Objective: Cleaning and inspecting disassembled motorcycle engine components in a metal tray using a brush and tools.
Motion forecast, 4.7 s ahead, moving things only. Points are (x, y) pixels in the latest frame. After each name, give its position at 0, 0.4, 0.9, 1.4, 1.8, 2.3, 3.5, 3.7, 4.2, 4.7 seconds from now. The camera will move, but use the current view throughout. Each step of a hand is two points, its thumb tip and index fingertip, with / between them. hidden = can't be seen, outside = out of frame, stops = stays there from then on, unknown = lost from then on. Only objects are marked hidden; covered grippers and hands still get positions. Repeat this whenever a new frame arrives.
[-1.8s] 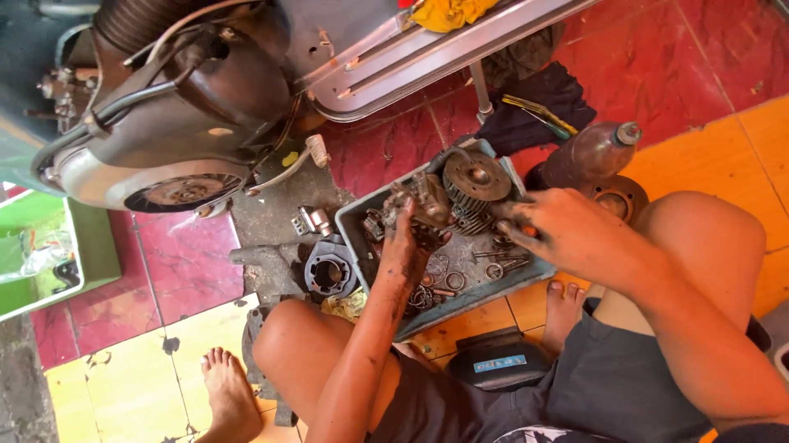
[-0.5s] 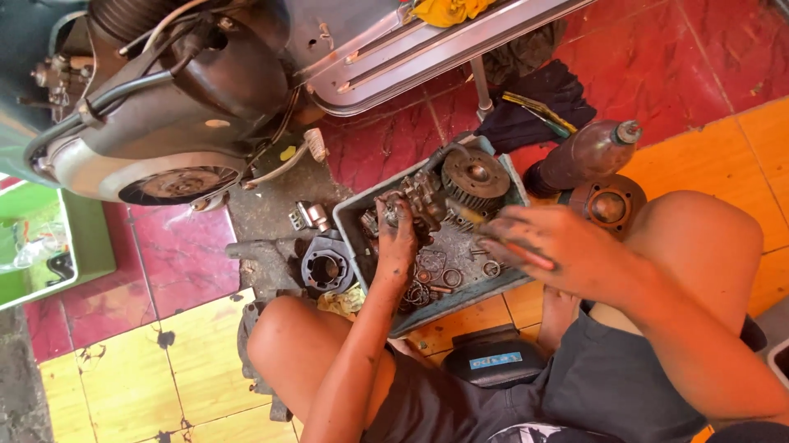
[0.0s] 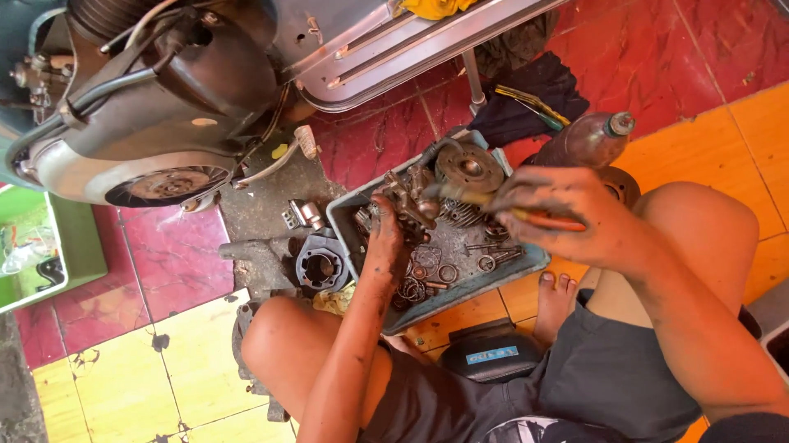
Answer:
metal carburetor: (404, 201) (401, 202) (400, 196) (388, 197) (385, 199) (379, 193) (382, 197) (379, 195) (383, 193) (366, 199)
small red-handled brush: (508, 209) (486, 230) (466, 256) (449, 251) (449, 250) (443, 269) (448, 262) (431, 258) (450, 268) (467, 234)
left hand: (373, 196)/(381, 212) (372, 194)/(415, 204) (349, 186)/(413, 182) (353, 191)/(390, 185) (357, 199)/(385, 191) (351, 197)/(393, 209) (351, 190)/(367, 208) (355, 188)/(359, 219) (389, 210)/(364, 207) (340, 190)/(342, 207)
right hand: (502, 230)/(482, 213) (482, 235)/(477, 233) (467, 277)/(464, 269) (451, 275)/(447, 265) (447, 266)/(445, 263) (446, 281)/(486, 295) (447, 279)/(437, 269) (436, 281)/(434, 273) (459, 290)/(454, 270) (458, 252)/(460, 229)

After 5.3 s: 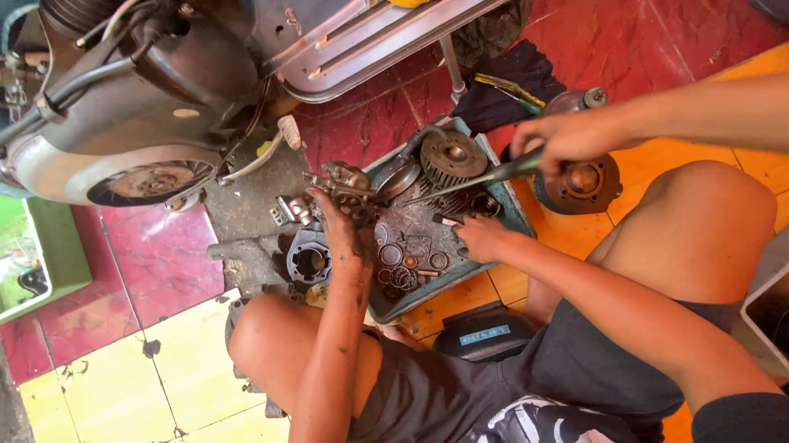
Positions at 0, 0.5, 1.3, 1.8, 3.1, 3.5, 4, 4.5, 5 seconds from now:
metal carburetor: (346, 192) (334, 199) (341, 192) (344, 204) (356, 233) (361, 232) (362, 232) stops
long dark-handled screwdriver: (491, 176) (491, 176) (459, 226) (488, 224) (496, 209) (474, 209) (476, 204) (486, 215) (497, 216)
left hand: (311, 175)/(328, 199) (297, 187)/(321, 194) (299, 186)/(348, 175) (305, 191)/(328, 178) (389, 239)/(348, 211) (398, 243)/(352, 220) (397, 240)/(351, 219) (398, 241)/(350, 223) (403, 239)/(357, 222)
right hand: (458, 251)/(464, 239) (477, 224)/(466, 217) (486, 235)/(486, 219) (494, 224)/(504, 223) (557, 243)/(548, 245) (554, 254)/(525, 244) (551, 252)/(525, 242) (537, 260)/(517, 253) (540, 257)/(533, 261)

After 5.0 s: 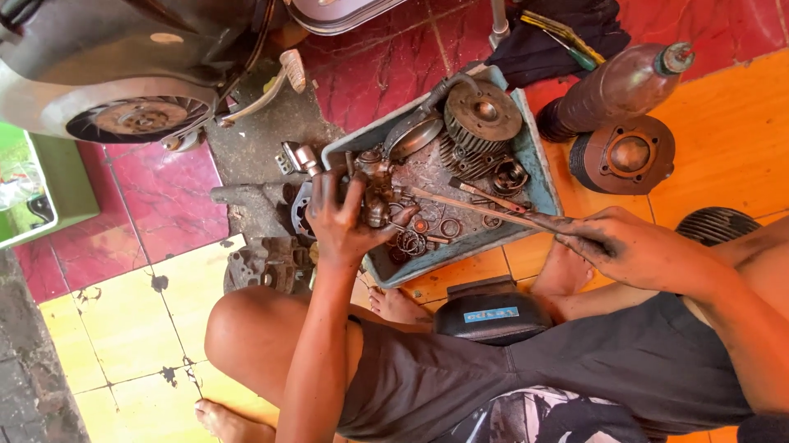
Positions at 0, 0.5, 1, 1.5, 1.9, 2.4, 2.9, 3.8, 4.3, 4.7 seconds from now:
metal carburetor: (374, 199) (373, 201) (374, 213) (383, 214) (386, 218) (388, 219) (381, 215) (385, 222) (377, 211) (382, 214)
long dark-handled screwdriver: (538, 223) (526, 236) (521, 255) (523, 255) (524, 254) (523, 260) (542, 264) (536, 264) (560, 263) (532, 236)
left hand: (413, 207)/(363, 184) (407, 212)/(364, 177) (406, 225)/(361, 197) (411, 224)/(367, 197) (414, 232)/(374, 198) (411, 234)/(369, 206) (406, 229)/(366, 199) (416, 232)/(373, 202) (408, 224)/(371, 192) (416, 255)/(364, 197)
right hand: (565, 241)/(555, 242) (554, 260)/(529, 237) (546, 272)/(521, 255) (546, 275)/(538, 276) (549, 277)/(528, 261) (542, 283)/(524, 265) (566, 292)/(526, 250) (543, 277)/(523, 262) (569, 276)/(525, 238) (548, 259)/(528, 239)

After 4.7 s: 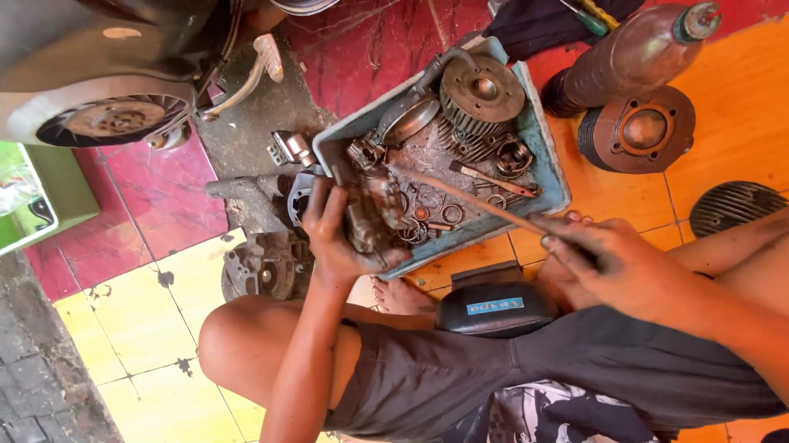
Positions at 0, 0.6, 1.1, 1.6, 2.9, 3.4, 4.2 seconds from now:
metal carburetor: (372, 212) (388, 225) (381, 228) (378, 207) (371, 194) (377, 198) (378, 189)
long dark-handled screwdriver: (536, 226) (556, 200) (513, 200) (544, 225) (599, 191) (622, 195) (597, 189)
left hand: (410, 255)/(352, 194) (344, 271)/(376, 221) (316, 248)/(372, 226) (346, 201)/(363, 199) (352, 202)/(366, 190) (337, 231)/(337, 179) (335, 226)/(375, 184)
right hand: (553, 252)/(532, 230) (559, 216)/(548, 222) (519, 213)/(509, 198) (532, 241)/(510, 210) (615, 199)/(591, 190) (748, 238)/(775, 216) (779, 140)/(735, 187)

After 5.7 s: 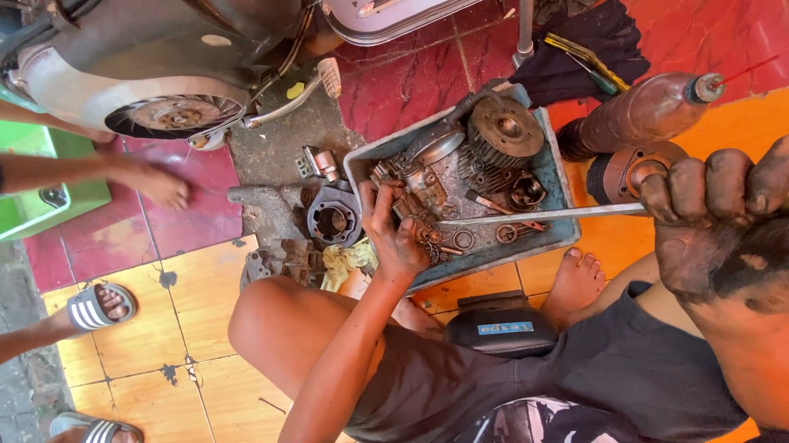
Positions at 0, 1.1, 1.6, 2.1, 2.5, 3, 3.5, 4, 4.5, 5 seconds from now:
metal carburetor: (415, 204) (403, 200) (405, 202) (437, 205) (454, 198) (461, 215) stops
long dark-handled screwdriver: (641, 209) (636, 249) (590, 251) (574, 251) (577, 254) (604, 248) (610, 257) stops
left hand: (405, 236)/(396, 210) (399, 201)/(404, 201) (406, 207)/(410, 206) (439, 202)/(437, 200) (452, 192)/(450, 198) (465, 210)/(459, 213) (465, 213)/(461, 205) (464, 213)/(459, 214) (469, 211)/(460, 204) (472, 211)/(466, 204)
right hand: (766, 200)/(760, 217) (710, 285)/(704, 230) (616, 284)/(636, 247) (592, 273)/(583, 268) (604, 280)/(600, 269) (638, 288)/(626, 253) (647, 289)/(628, 258) (642, 281)/(620, 253) (645, 283)/(619, 255) (640, 291)/(633, 272)

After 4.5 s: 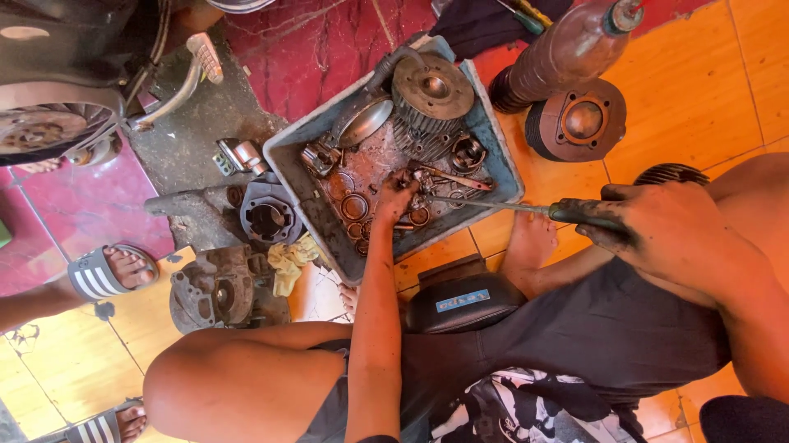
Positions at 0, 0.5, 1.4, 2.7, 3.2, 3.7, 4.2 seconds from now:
long dark-handled screwdriver: (552, 212) (549, 213) (549, 199) (543, 200) (543, 201) (547, 191) (552, 187)
left hand: (417, 180)/(408, 173) (419, 180)/(413, 173) (413, 177)/(423, 176) (413, 177)/(423, 174) (413, 177)/(424, 178) (414, 176)/(424, 190) (414, 174)/(421, 190)
right hand: (589, 234)/(563, 207) (585, 242)/(577, 223) (620, 216)/(569, 198) (586, 208)/(572, 186) (594, 206)/(558, 192) (567, 207)/(611, 188) (577, 195)/(609, 196)

